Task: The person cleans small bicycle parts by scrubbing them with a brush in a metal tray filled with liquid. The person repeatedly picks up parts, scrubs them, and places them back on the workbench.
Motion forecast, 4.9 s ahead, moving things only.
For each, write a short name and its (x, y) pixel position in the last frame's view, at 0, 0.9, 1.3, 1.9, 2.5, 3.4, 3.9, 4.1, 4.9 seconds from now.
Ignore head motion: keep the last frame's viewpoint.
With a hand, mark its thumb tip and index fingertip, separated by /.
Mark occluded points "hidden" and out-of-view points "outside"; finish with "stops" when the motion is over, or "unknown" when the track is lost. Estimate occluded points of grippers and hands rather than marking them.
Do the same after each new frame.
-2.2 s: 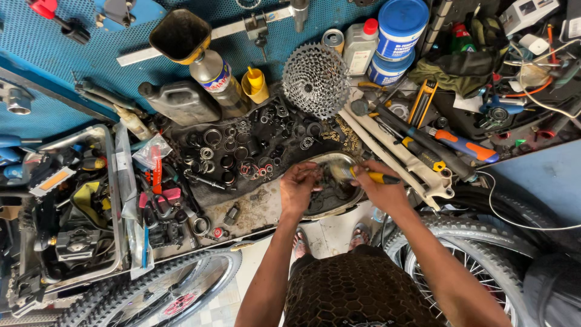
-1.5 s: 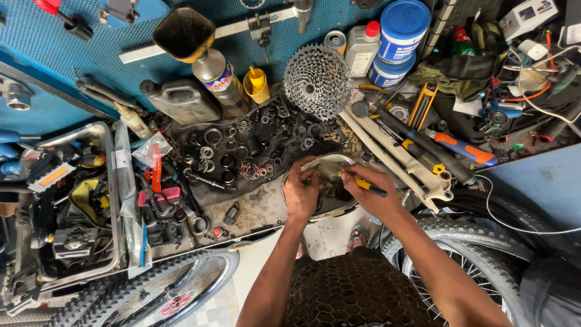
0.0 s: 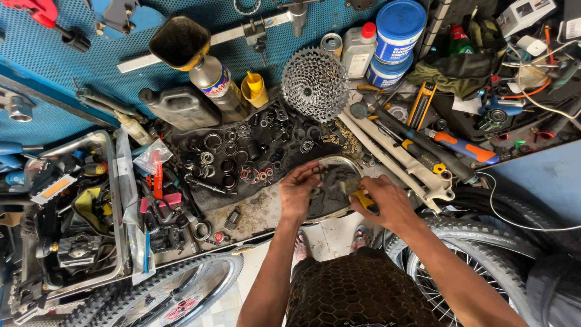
yellow-handled paintbrush: (360, 195) (354, 178) (361, 177) (377, 190) (375, 198) (363, 194) (357, 188) (357, 189) (358, 178)
left hand: (317, 177)/(316, 163) (308, 174)/(307, 153) (312, 169)/(308, 154) (339, 184)/(339, 177) (280, 154)/(278, 149) (315, 183)/(309, 176) (305, 184)/(304, 177) (306, 184)/(303, 178) (311, 177)/(314, 168)
right hand: (354, 202)/(364, 192) (338, 175)/(337, 174) (349, 170)/(346, 172) (367, 184)/(370, 182) (364, 194)/(367, 190) (353, 195)/(356, 189) (348, 193)/(353, 187) (349, 193)/(354, 185) (347, 177)/(348, 176)

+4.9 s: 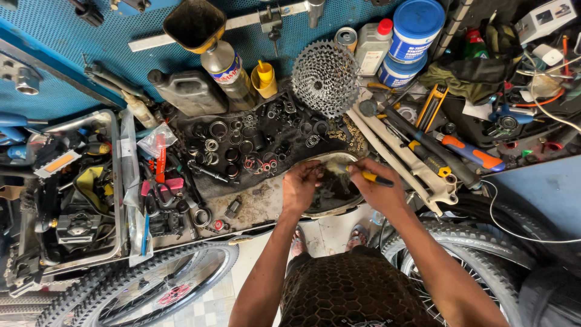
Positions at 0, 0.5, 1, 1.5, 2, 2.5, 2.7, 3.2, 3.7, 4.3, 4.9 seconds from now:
left hand: (316, 171)/(319, 162) (317, 170)/(318, 161) (320, 177)/(320, 158) (319, 173)/(319, 163) (321, 174)/(326, 168) (319, 176)/(317, 157) (316, 172)/(314, 154) (318, 168)/(314, 156) (318, 173)/(322, 167) (316, 170)/(320, 162) (311, 168)/(307, 145)
right hand: (353, 172)/(353, 172) (349, 175)/(353, 172) (341, 180)/(339, 176) (351, 173)/(353, 171) (354, 185)/(353, 174) (342, 176)/(340, 172) (347, 171)/(347, 168) (347, 183)/(348, 177) (354, 181)/(348, 167) (359, 186)/(358, 175) (343, 173)/(342, 164)

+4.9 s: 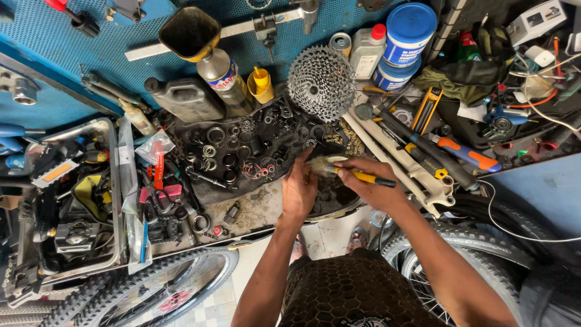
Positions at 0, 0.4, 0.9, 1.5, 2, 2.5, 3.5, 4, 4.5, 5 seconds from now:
yellow-handled paintbrush: (355, 174) (364, 179) (361, 188) (359, 186) (361, 186) (367, 186) (383, 190) (381, 196) (371, 192) (372, 191)
small dark metal bicycle part: (313, 172) (318, 173) (313, 169) (320, 184) (320, 187) (321, 175) hidden hidden hidden hidden
left hand: (310, 171)/(306, 148) (313, 168)/(308, 154) (306, 170)/(305, 162) (312, 179)/(316, 173) (317, 182)/(321, 178) (323, 180)/(322, 164) (337, 176)/(337, 171) (283, 173)/(287, 170) (269, 163)/(272, 160) (319, 208)/(331, 186)
right hand: (341, 175)/(341, 166) (353, 171)/(349, 175) (350, 191)/(348, 179) (345, 191)/(341, 176) (347, 189)/(344, 177) (358, 188)/(358, 179) (372, 183)/(371, 183) (369, 191)/(370, 191) (357, 189)/(360, 188) (359, 188)/(361, 185)

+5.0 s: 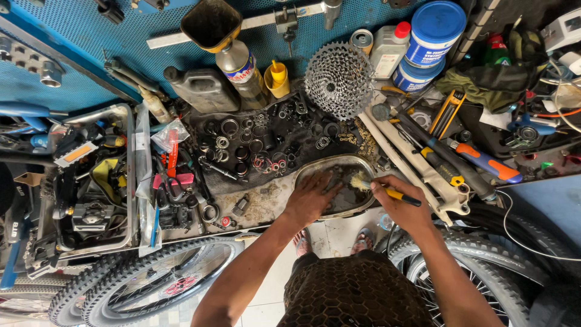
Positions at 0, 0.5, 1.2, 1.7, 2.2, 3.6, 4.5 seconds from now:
yellow-handled paintbrush: (386, 192) (380, 193) (383, 186) (383, 186) (378, 190) (374, 182) (368, 188)
left hand: (329, 205)/(343, 184) (314, 206)/(323, 196) (348, 211)/(346, 183) (330, 223)/(329, 209) (306, 220)/(315, 209) (328, 173)/(330, 164) (323, 179)/(324, 169)
right hand: (373, 188)/(375, 185) (367, 190)/(370, 185) (369, 182)/(372, 177) (370, 184)/(372, 178) (364, 187)/(366, 179) (358, 176)/(360, 178) (352, 188)/(349, 181)

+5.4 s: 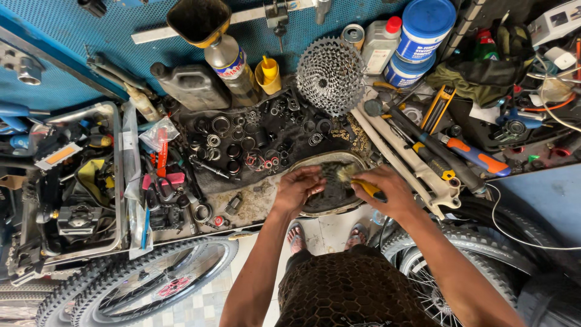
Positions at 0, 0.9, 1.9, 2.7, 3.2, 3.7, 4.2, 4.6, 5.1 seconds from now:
yellow-handled paintbrush: (362, 185) (362, 172) (358, 187) (361, 181) (361, 188) (355, 183) (365, 185) (357, 193) (356, 179)
left hand: (314, 179)/(319, 169) (313, 173)/(308, 151) (314, 170)/(316, 164) (313, 169)/(314, 164) (316, 167)/(318, 159) (315, 172)/(316, 162) (320, 170)/(322, 164) (321, 174)/(325, 166) (318, 175)/(315, 155)
right hand: (355, 190)/(355, 180) (348, 170)/(345, 166) (351, 193)/(354, 183) (345, 177)/(343, 171) (349, 191)/(345, 179) (338, 177)/(337, 170) (350, 179)/(351, 172) (349, 199)/(352, 185) (337, 174)/(336, 169)

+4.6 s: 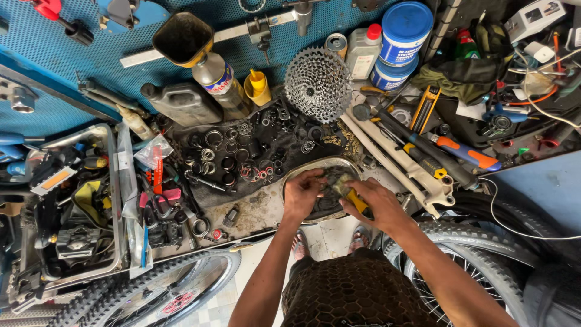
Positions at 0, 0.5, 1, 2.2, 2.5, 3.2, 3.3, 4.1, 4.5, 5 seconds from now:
yellow-handled paintbrush: (353, 198) (351, 184) (352, 188) (352, 181) (362, 181) (382, 195) (382, 198) (368, 201) stops
left hand: (317, 181)/(321, 172) (314, 181)/(311, 162) (313, 182)/(309, 169) (315, 178)/(310, 159) (316, 172)/(310, 159) (337, 176)/(338, 172) (340, 181)/(342, 175) (265, 163)/(270, 161) (274, 141)/(272, 134) (279, 133)/(274, 128)
right hand: (345, 204)/(349, 190) (332, 180)/(331, 175) (336, 186)/(335, 178) (334, 181)/(333, 172) (349, 169)/(345, 176) (369, 187)/(367, 187) (369, 192)/(368, 192) (355, 198)/(357, 194) stops

